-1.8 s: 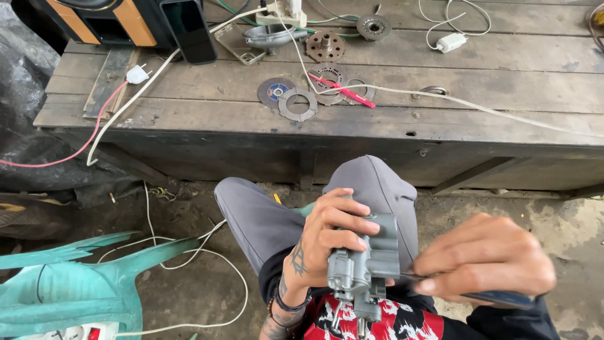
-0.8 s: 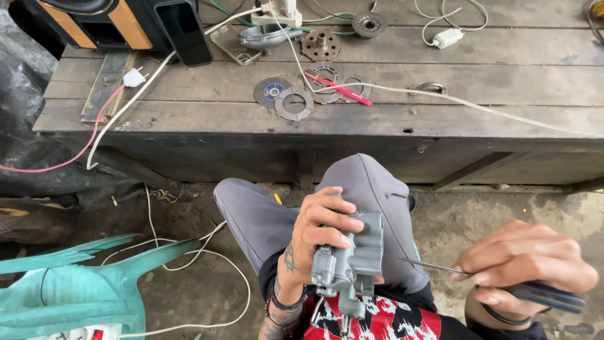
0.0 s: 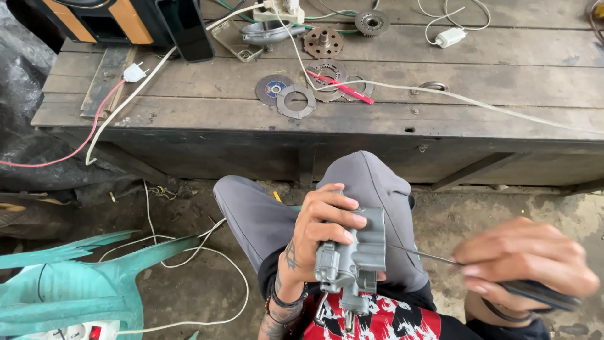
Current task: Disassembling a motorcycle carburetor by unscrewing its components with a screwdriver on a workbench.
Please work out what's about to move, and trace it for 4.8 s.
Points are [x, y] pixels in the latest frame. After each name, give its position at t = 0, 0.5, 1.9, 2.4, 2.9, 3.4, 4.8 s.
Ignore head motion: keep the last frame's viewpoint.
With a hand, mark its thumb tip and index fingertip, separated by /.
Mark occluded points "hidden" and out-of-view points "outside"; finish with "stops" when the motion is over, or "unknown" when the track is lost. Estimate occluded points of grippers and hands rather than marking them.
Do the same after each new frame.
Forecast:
gray metal carburetor body: [356, 259] [353, 260] [358, 262] [343, 242] [381, 210] [371, 211] [386, 238]
blue-handled screwdriver: [491, 275] [496, 266] [483, 271] [567, 246] [512, 284] [502, 303] [480, 308]
left hand: [385, 283]/[347, 237] [380, 281]/[345, 240] [382, 282]/[351, 243] [355, 314]/[332, 192] [359, 235]/[381, 114] [364, 247]/[342, 132] [393, 277]/[377, 190]
right hand: [462, 280]/[469, 271] [488, 268]/[478, 262] [462, 268]/[466, 266] [578, 285]/[554, 260] [574, 327]/[492, 278] [540, 327]/[482, 297] [517, 329]/[457, 299]

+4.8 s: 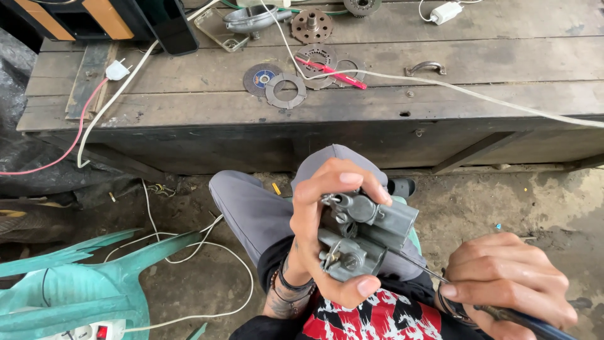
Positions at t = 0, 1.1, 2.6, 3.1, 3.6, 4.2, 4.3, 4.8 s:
gray metal carburetor body: [366, 234] [332, 222] [348, 230] [335, 225] [299, 213] [243, 153] [241, 151] [231, 152]
blue-handled screwdriver: [472, 300] [457, 298] [450, 308] [493, 314] [521, 264] [370, 271] [371, 274] [412, 264]
left hand: [375, 275]/[356, 183] [312, 249]/[281, 160] [341, 269]/[317, 166] [323, 258]/[302, 178] [271, 244]/[263, 182] [216, 160]/[202, 115] [214, 161]/[210, 131] [203, 160]/[213, 116]
right hand: [508, 322]/[449, 290] [479, 325]/[457, 307] [451, 320]/[445, 295] [522, 325]/[493, 306] [563, 283]/[535, 273] [383, 265]/[350, 264] [386, 268]/[351, 266] [431, 258]/[391, 260]

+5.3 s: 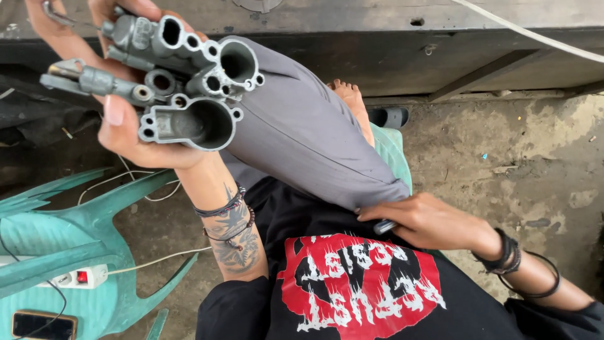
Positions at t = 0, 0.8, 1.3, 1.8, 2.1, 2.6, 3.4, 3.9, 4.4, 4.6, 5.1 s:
gray metal carburetor body: [176, 83] [202, 73] [169, 84] [166, 102] [166, 102] [165, 101] [162, 106] [161, 108] [186, 136] [240, 180] [371, 277]
blue-handled screwdriver: [385, 226] [377, 225] [511, 106] [456, 80] [454, 79] [458, 72] [453, 67] [448, 68] [425, 72] [456, 49] [582, 232]
left hand: [163, 94]/[112, 78] [169, 92]/[142, 79] [163, 92]/[113, 100] [161, 105]/[77, 105] [161, 107]/[60, 97] [150, 114]/[35, 82] [135, 119]/[24, 46] [124, 124]/[35, 29] [133, 168]/[49, 39] [226, 236]/[102, 97] [302, 320]/[260, 301]
right hand: [399, 221]/[364, 216] [357, 224]/[344, 215] [484, 109]/[501, 124] [455, 86]/[455, 77] [454, 81]/[455, 67] [462, 79]/[457, 66] [456, 71]/[454, 62] [450, 72]/[448, 67] [426, 82]/[424, 79] [459, 78]/[467, 48] [582, 247]/[601, 250]

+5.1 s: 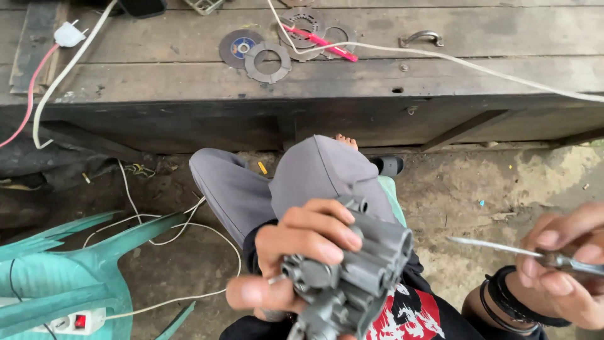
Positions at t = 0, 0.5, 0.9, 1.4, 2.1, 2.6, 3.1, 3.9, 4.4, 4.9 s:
gray metal carburetor body: [354, 272] [392, 268] [350, 274] [344, 264] [337, 268] [350, 266] [330, 275] [342, 265] [356, 265] [360, 267]
blue-handled screwdriver: [545, 258] [573, 304] [510, 276] [475, 250] [519, 275] [482, 246] [564, 263] [481, 253] [494, 262] [500, 265]
left hand: [303, 309]/[273, 286] [343, 327]/[367, 320] [354, 333]/[333, 332] [381, 316]/[337, 326] [355, 334]/[291, 312] [378, 321]/[309, 275] [340, 329]/[292, 271] [358, 326]/[317, 281] [377, 323]/[337, 275] [376, 333]/[340, 273]
right hand: [548, 272]/[562, 273] outside/[543, 284] [547, 309]/[529, 278] [495, 271]/[504, 248] [589, 314]/[551, 271] [493, 257]/[478, 239] outside/[579, 263] [504, 262]/[493, 247] [505, 259]/[504, 253] [514, 270]/[517, 261]

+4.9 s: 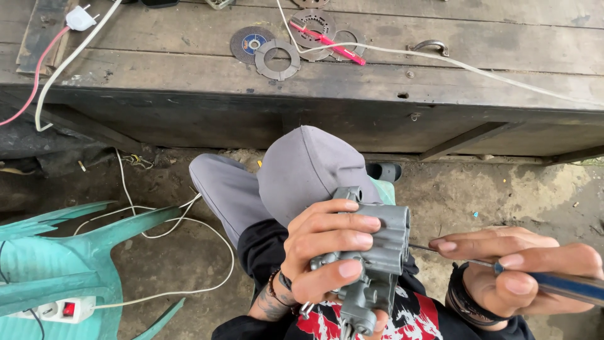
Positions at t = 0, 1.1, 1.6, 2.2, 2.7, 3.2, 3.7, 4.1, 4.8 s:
gray metal carburetor body: [370, 262] [346, 260] [354, 262] [359, 262] [344, 262] [344, 264] [349, 265] [349, 265] [344, 265]
blue-handled screwdriver: [502, 269] [501, 275] [489, 273] [497, 264] [550, 279] [516, 281] [489, 280] [479, 268] [514, 261]
left hand: [383, 327]/[352, 265] [351, 318]/[319, 261] [360, 326]/[336, 264] [366, 331]/[345, 269] [352, 332]/[323, 268] [346, 322]/[327, 267] [344, 300]/[333, 267] [352, 312]/[335, 270] [351, 335]/[325, 267]
right hand: [516, 274]/[519, 266] [537, 316]/[519, 258] [506, 305]/[508, 257] [527, 294]/[509, 250] outside/[572, 261] [557, 328]/[501, 262] [505, 308]/[506, 268] [493, 283]/[490, 250] [564, 268]/[531, 240]

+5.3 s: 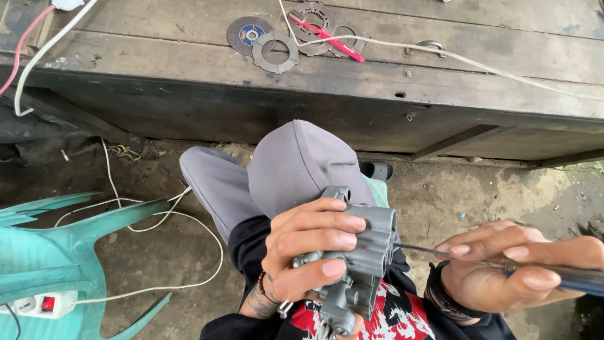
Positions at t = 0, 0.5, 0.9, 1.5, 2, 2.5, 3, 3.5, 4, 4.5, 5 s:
blue-handled screwdriver: [505, 267] [489, 266] [479, 257] [494, 255] [524, 242] [525, 215] [479, 139] [426, 152] [412, 140] stops
left hand: [358, 331]/[335, 264] [359, 334]/[336, 264] [354, 307]/[340, 268] [356, 268]/[355, 267] [343, 280]/[337, 267] [332, 270]/[334, 272] [351, 325]/[329, 278] [360, 318]/[335, 277] [356, 320]/[337, 276] stops
right hand: [546, 276]/[529, 253] [512, 274]/[505, 253] [495, 265]/[490, 243] [513, 238]/[498, 242] [570, 238]/[552, 227] [581, 217]/[530, 196] [495, 132]/[483, 134] [427, 151]/[430, 149] [412, 141]/[414, 134] stops

